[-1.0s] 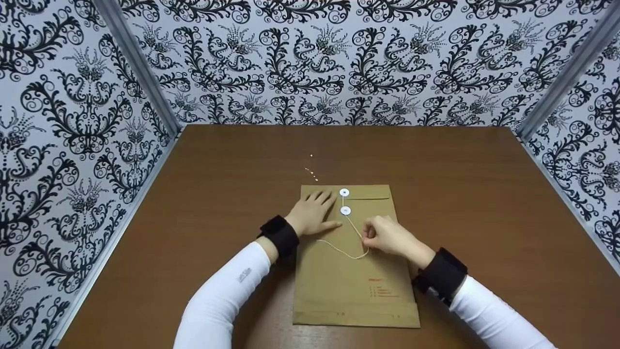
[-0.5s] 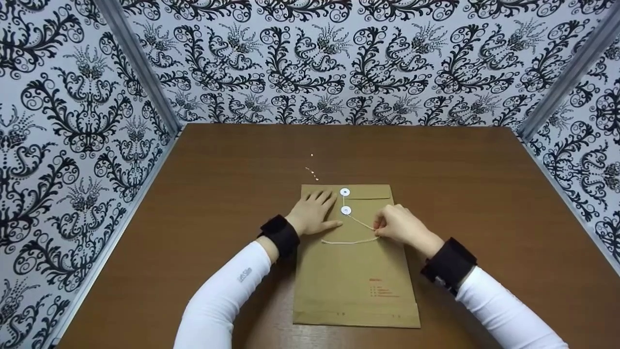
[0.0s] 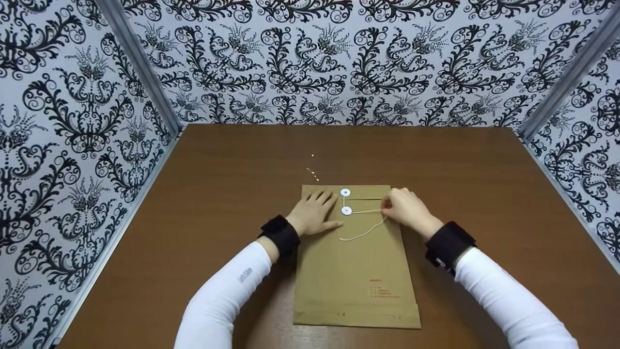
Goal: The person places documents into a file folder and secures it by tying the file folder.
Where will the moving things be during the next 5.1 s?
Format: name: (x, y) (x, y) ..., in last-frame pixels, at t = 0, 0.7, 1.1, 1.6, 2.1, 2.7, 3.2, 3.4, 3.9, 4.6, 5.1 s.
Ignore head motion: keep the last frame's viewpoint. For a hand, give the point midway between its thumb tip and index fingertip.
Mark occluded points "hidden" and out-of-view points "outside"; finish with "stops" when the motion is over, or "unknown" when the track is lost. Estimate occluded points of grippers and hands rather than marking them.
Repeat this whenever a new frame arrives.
white folder string: (382, 211) (376, 198) (373, 190) (366, 184) (358, 182) (347, 179) stops
right hand: (384, 215) (380, 199) (378, 191) (369, 186) (362, 182) (349, 178) (348, 178) (350, 180) (361, 190) (365, 205) (365, 208)

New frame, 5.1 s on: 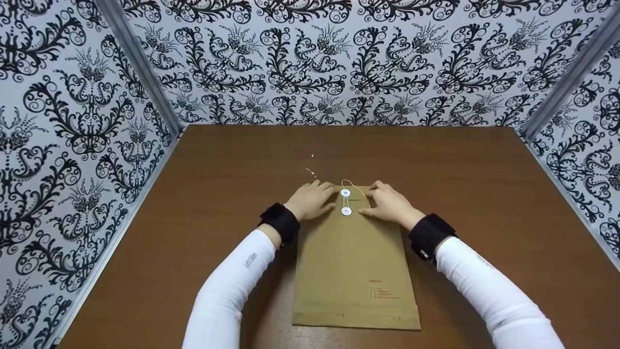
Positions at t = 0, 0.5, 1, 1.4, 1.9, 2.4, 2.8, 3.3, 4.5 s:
white folder string: (345, 180) (347, 181) (343, 184) (341, 185) (326, 187) (319, 199) (320, 214) (327, 226) hidden
left hand: (339, 200) (346, 192) (338, 191) (335, 191) (321, 193) (314, 207) (316, 220) (322, 233) unknown

